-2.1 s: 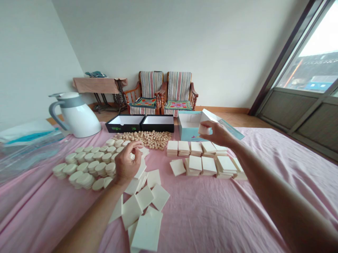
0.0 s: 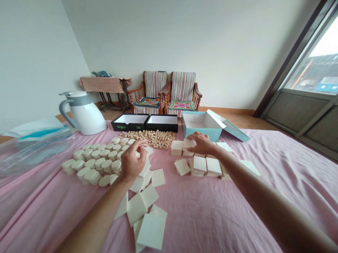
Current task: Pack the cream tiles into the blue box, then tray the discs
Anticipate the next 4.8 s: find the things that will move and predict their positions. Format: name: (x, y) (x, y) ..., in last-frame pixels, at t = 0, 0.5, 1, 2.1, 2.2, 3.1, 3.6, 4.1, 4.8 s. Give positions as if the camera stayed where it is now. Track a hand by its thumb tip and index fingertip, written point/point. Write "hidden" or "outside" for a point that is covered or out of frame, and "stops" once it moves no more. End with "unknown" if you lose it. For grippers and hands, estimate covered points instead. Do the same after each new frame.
cream square tile: (158, 177) (158, 179) (175, 144) (178, 145) stops
cream square tile: hidden hidden hidden (142, 169) (143, 169) (170, 175) (182, 165) stops
left hand: (143, 148)/(146, 142) (143, 148)/(147, 143) (143, 148)/(147, 142) (143, 175)/(144, 167) (144, 176)/(144, 168) (170, 183)/(173, 168) (184, 172)/(184, 159) (179, 169)/(182, 151) (177, 170)/(180, 153)
right hand: (189, 148)/(188, 138) (161, 189)/(157, 174) (175, 151)/(173, 140) (195, 186)/(193, 191) (196, 187)/(194, 191) (198, 189)/(195, 191) (199, 189)/(195, 192) (199, 187)/(195, 190) (201, 170)/(197, 159)

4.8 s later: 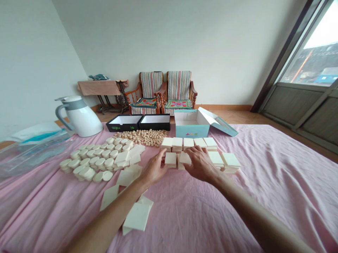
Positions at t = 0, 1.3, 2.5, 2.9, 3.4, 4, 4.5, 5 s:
cream square tile: hidden hidden (157, 168) (158, 159) (170, 157) stops
left hand: (165, 165)/(168, 149) (147, 156)/(153, 149) (157, 176)/(160, 161) (159, 166)/(157, 157) (156, 154)/(157, 150) (148, 148)/(146, 143) (159, 165)/(156, 164) (155, 180)/(157, 168)
right hand: (186, 164)/(183, 154) (189, 171)/(184, 172) (190, 177)/(184, 179) (190, 178)/(185, 180) (191, 179)/(186, 183) stops

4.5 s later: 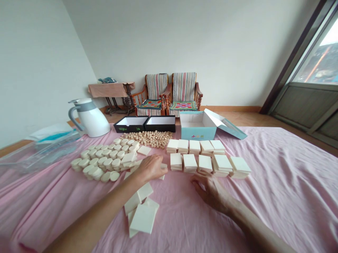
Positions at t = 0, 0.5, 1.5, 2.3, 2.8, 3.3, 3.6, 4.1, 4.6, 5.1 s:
cream square tile: (162, 169) (160, 173) (176, 157) (177, 158) (177, 158) hidden hidden hidden hidden hidden
cream square tile: (144, 150) (144, 150) (144, 150) (155, 146) (161, 144) (177, 157) stops
cream square tile: hidden hidden hidden (151, 163) (151, 163) (152, 163) (153, 163) (169, 168) (165, 182) (191, 160)
left hand: (165, 167)/(162, 166) (160, 182)/(162, 170) (174, 170)/(175, 151) (153, 149)/(151, 144) (162, 150)/(163, 138) (164, 154)/(171, 146) (150, 166)/(154, 160) (171, 172)/(171, 163) (166, 195)/(170, 178) (195, 169)/(194, 154)

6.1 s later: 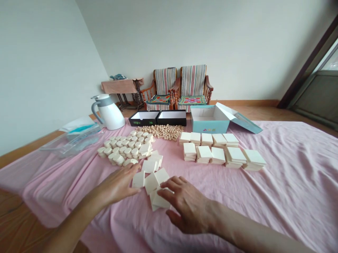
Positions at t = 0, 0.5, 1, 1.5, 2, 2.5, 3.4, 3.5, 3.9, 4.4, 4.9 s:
cream square tile: (161, 200) (167, 188) (203, 177) (207, 177) (207, 177) (207, 177) (202, 177) (199, 172) (196, 171) stops
cream square tile: (162, 176) (164, 170) (170, 167) (167, 170) (196, 170) (220, 148) stops
cream square tile: (138, 180) hidden hidden hidden hidden (146, 166) stops
cream square tile: hidden hidden (168, 191) (168, 191) (168, 191) (168, 191) (168, 191) (168, 191) (164, 192) (169, 190) (199, 169)
left hand: (139, 188)/(144, 170) (162, 176)/(167, 164) (167, 171)/(167, 160) (154, 175)/(155, 164) (155, 175)/(157, 164) (179, 160)/(181, 154) (170, 157)/(173, 156) (170, 156)/(172, 156) (168, 155)/(170, 156) stops
right hand: (169, 214)/(160, 198) (173, 199)/(164, 187) (201, 181)/(194, 170) (170, 178)/(170, 171) (198, 180)/(190, 162) (222, 154)/(216, 137) (207, 186)/(197, 170) (203, 182)/(195, 168) (172, 201)/(166, 191) (175, 204)/(169, 190) (197, 172)/(200, 167)

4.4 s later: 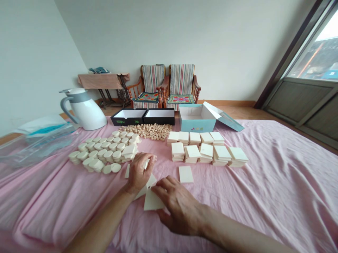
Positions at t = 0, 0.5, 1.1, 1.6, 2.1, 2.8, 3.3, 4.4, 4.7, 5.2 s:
cream square tile: (153, 200) (187, 171) (188, 173) (188, 166) (188, 166) (190, 170) (190, 172) hidden hidden hidden
cream square tile: (158, 195) (158, 195) (158, 195) (158, 195) (167, 183) (182, 171) (184, 173) stops
left hand: (154, 157)/(156, 159) (155, 158)/(156, 161) (154, 158)/(156, 162) (154, 158)/(155, 162) (154, 158)/(155, 163) (183, 181)/(185, 164) (183, 182)/(186, 167) (188, 186)/(185, 161) stops
right hand: (162, 212)/(155, 197) (185, 174)/(189, 168) (192, 181)/(182, 167) (176, 189)/(170, 178) (172, 194)/(168, 179) (195, 172)/(193, 168) (196, 178)/(191, 175) (196, 176)/(190, 169) stops

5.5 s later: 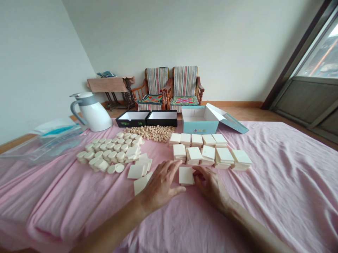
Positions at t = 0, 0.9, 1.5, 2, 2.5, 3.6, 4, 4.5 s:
cream square tile: (136, 171) (136, 171) (136, 171) (134, 172) (147, 166) (184, 172) (184, 172) hidden
cream square tile: (140, 186) (183, 173) (185, 173) (185, 173) (185, 173) hidden hidden hidden
cream square tile: (151, 180) (151, 180) (151, 180) (151, 180) (151, 180) (151, 184) (166, 173) (186, 170)
left hand: (182, 189)/(184, 163) (187, 184)/(191, 166) (142, 173)/(138, 164) (138, 173)/(137, 161) (151, 172)/(150, 153) (138, 188)/(159, 178) (161, 183)/(170, 167) (185, 184)/(181, 154)

